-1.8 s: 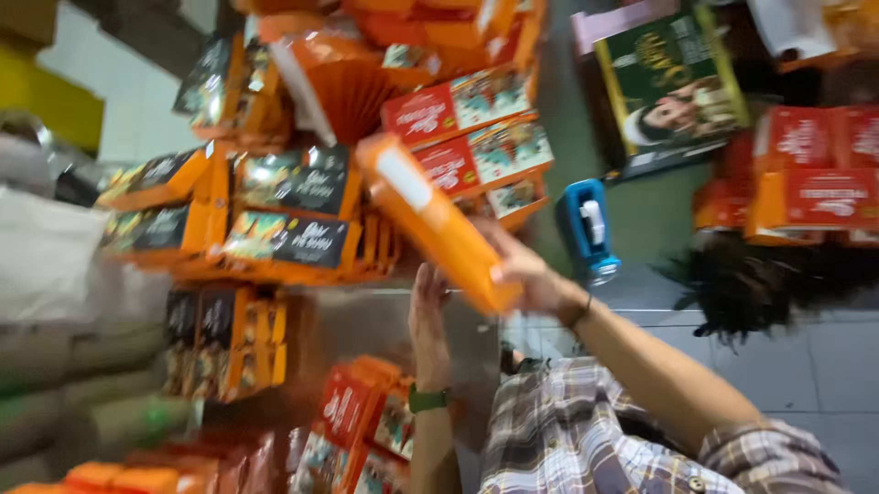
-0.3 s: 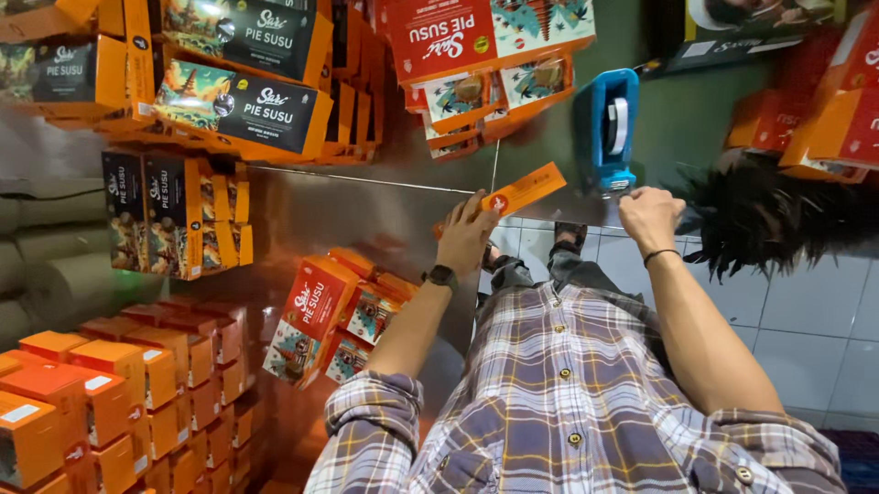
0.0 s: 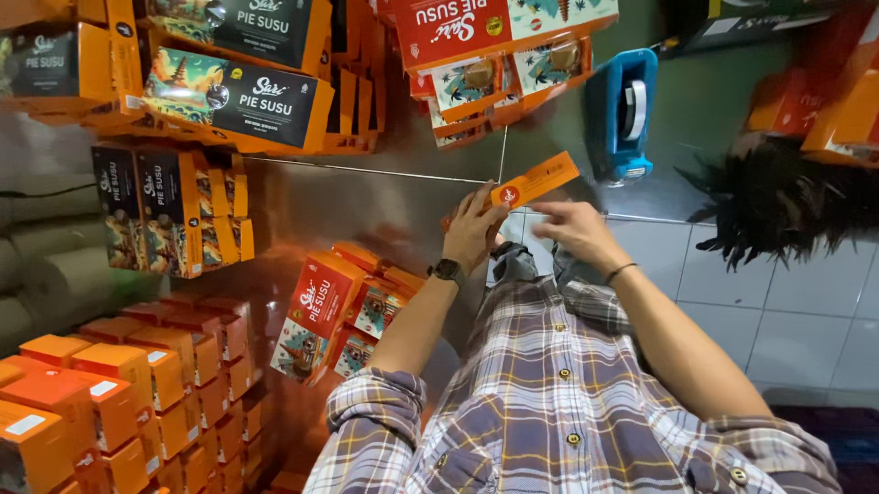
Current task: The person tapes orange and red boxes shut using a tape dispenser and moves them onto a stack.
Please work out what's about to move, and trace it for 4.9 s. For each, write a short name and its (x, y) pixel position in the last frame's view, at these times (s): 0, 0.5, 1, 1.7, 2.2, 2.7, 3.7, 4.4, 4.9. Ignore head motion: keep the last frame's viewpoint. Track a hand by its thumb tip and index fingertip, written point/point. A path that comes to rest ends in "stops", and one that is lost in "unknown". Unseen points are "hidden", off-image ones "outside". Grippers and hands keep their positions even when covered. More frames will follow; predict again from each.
red and orange Pie Susu box: (519, 189) (528, 183) (537, 200) (574, 175) (575, 172) (578, 179) (618, 196) (564, 182) (568, 192)
left hand: (507, 220)/(510, 211) (502, 220)/(502, 210) (485, 223)/(467, 199) (564, 197)/(562, 183) (564, 199)/(559, 185) (572, 207)/(572, 198) (581, 207)/(585, 183) (539, 208)/(536, 200) (541, 228)/(542, 224)
right hand: (533, 236)/(532, 214) (507, 197)/(514, 206) (552, 210)/(594, 162) (642, 143)/(644, 152) (643, 191)/(646, 186) (589, 188)/(613, 156) (628, 176)/(608, 197) (624, 184)/(622, 197) (562, 227)/(615, 153)

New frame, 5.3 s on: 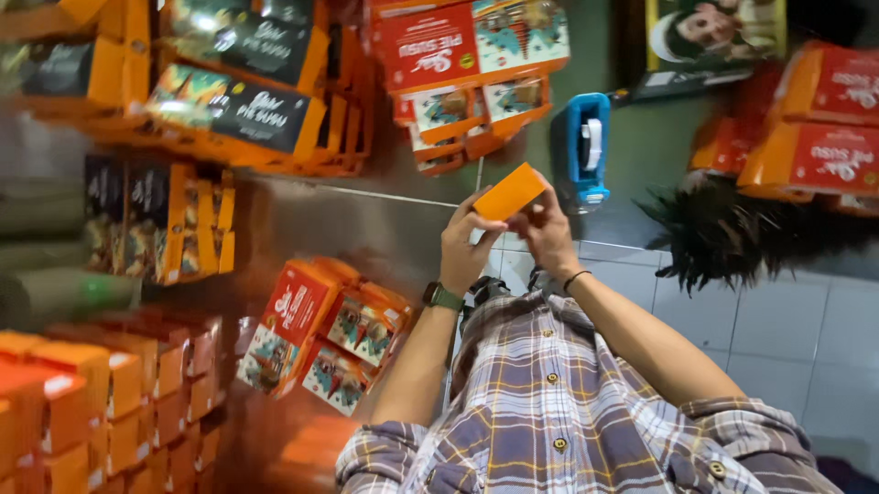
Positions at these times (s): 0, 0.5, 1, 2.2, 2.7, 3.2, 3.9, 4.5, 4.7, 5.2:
red and orange Pie Susu box: (510, 193) (467, 265) (303, 228) (375, 315) (372, 306) stops
red and orange Pie Susu box: (474, 44) (474, 44) (474, 44) (474, 44) (474, 44) (514, 11) (549, 168) (542, 158) stops
left hand: (504, 229)/(503, 228) (399, 301)/(410, 304) (217, 256)/(212, 240) (324, 376)/(334, 373) (331, 384)/(333, 374) (303, 340)/(286, 343) (521, 197)/(516, 161) (537, 182)/(541, 173) (537, 180)/(535, 174) (525, 186)/(522, 181)
right hand: (510, 219)/(533, 177) (521, 232)/(510, 233) (374, 232)/(383, 216) (399, 281)/(402, 260) (417, 194)/(422, 196) (505, 68)/outside (619, 161)/(619, 160) (625, 165)/(621, 169) (631, 171)/(632, 178) (528, 172)/(542, 189)

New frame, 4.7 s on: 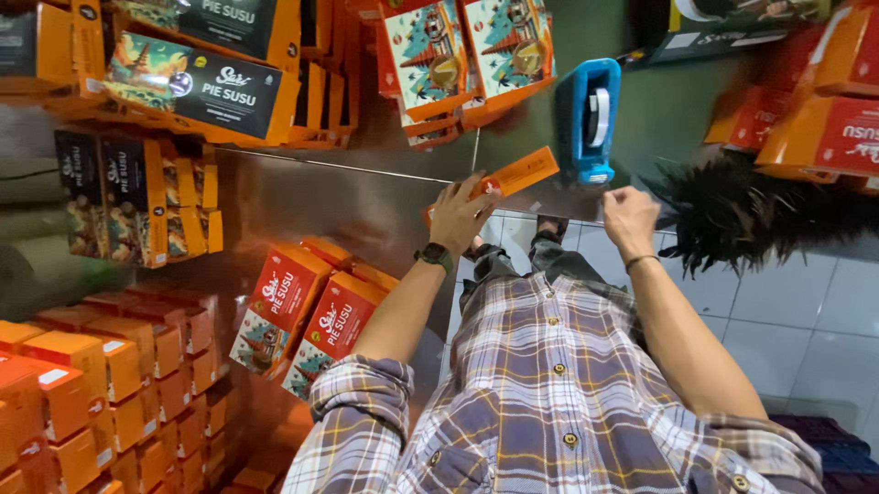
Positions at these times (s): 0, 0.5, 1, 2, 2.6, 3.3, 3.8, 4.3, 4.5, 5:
red and orange Pie Susu box: (501, 182) (500, 179) (500, 174) (516, 173) (526, 184) (507, 170) (514, 188) (521, 199) stops
left hand: (501, 206)/(499, 199) (489, 211)/(486, 206) (480, 207)/(470, 198) (527, 197)/(522, 181) (539, 214)/(533, 196) (517, 190)/(507, 170) (447, 218)/(454, 199) (518, 230)/(521, 210) (523, 222)/(520, 211) (520, 220)/(517, 211)
right hand: (602, 194)/(605, 199) (490, 199)/(505, 217) (505, 193)/(503, 186) (589, 188)/(590, 191) (557, 208)/(595, 144) (542, 178)/(545, 171) (554, 200)/(581, 161) (613, 160)/(606, 165) (584, 163)/(591, 162) (592, 192)/(600, 193)

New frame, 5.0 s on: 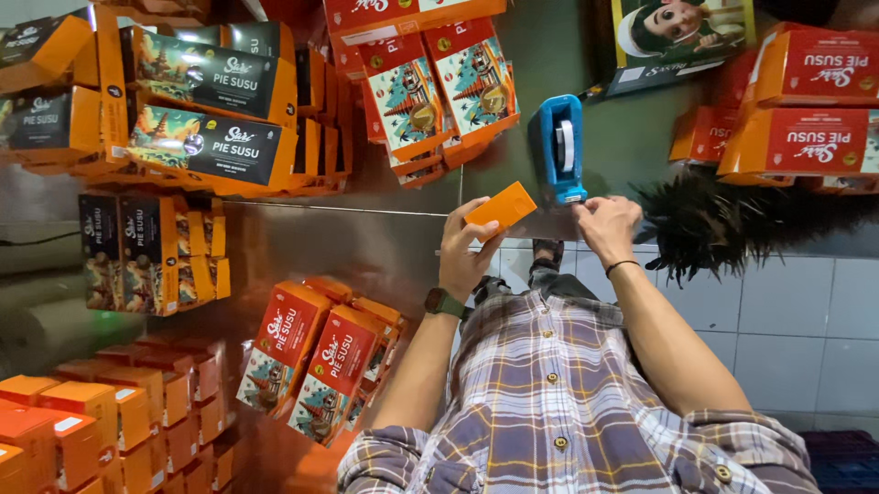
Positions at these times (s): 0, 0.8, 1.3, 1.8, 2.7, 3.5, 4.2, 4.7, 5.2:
red and orange Pie Susu box: (500, 211) (510, 214) (501, 198) (393, 278) (282, 391) stops
red and orange Pie Susu box: (412, 14) (412, 14) (412, 14) (412, 14) (412, 14) (433, 147) (500, 217) (485, 205) (486, 203)
left hand: (503, 236)/(499, 228) (502, 249)/(500, 246) (488, 241)/(484, 235) (383, 347)/(338, 329) (309, 391)/(257, 415) (397, 277)/(399, 267) (498, 235)/(497, 230) (477, 231)/(480, 217) (483, 219)/(479, 212)
right hand: (572, 210)/(580, 211) (507, 237)/(553, 189) (514, 209)/(513, 208) (381, 239)/(394, 215) (399, 77)/(405, 75) (448, 160)/(461, 131) (580, 191)/(587, 198) (579, 178)/(576, 188) (576, 183)/(578, 185)

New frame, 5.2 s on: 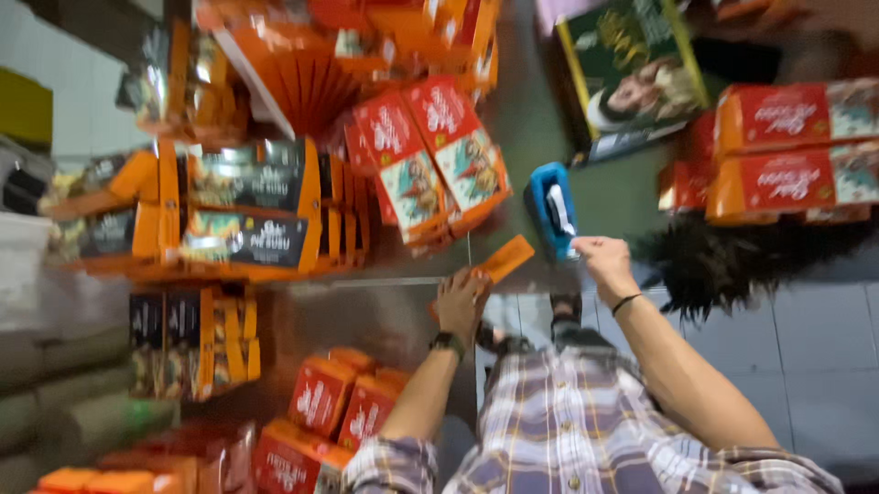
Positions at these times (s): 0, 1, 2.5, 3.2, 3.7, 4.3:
left hand: (489, 286)/(485, 280) (482, 297)/(482, 295) (513, 291)/(506, 281) (504, 289)/(494, 275) (510, 291)/(502, 278) (505, 292)/(494, 278)
right hand: (570, 245)/(573, 246) (497, 293)/(504, 294) (567, 244)/(570, 253) (573, 271)/(577, 273) (521, 284)/(542, 234) (509, 271)/(514, 249)

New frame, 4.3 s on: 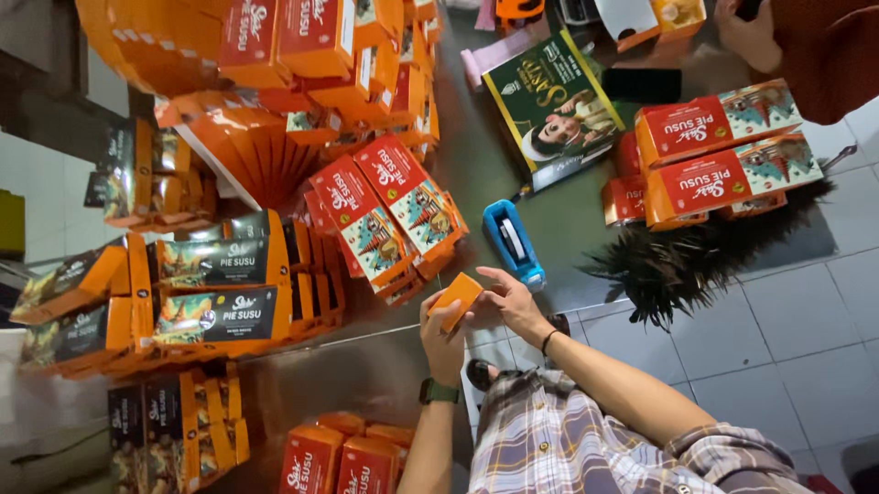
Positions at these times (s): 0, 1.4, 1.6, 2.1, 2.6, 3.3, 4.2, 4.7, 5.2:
red and orange Pie Susu box: (455, 301) (482, 299) (477, 298) (465, 293) (465, 295) (466, 298) (465, 301) (462, 299) (372, 403)
left hand: (470, 316)/(457, 304) (475, 327)/(479, 309) (474, 328)/(477, 317) (467, 327)/(463, 324) (466, 325)/(463, 323) (469, 330)/(464, 325) (466, 335)/(466, 332) (463, 334)/(463, 330) (436, 456)/(403, 420)
right hand: (473, 296)/(475, 275) (485, 327)/(484, 324) (492, 315)/(490, 317) (526, 269)/(527, 275) (533, 285)/(533, 298) (536, 290)/(539, 299) (470, 327)/(495, 270) (465, 322)/(473, 276) (386, 394)/(369, 366)

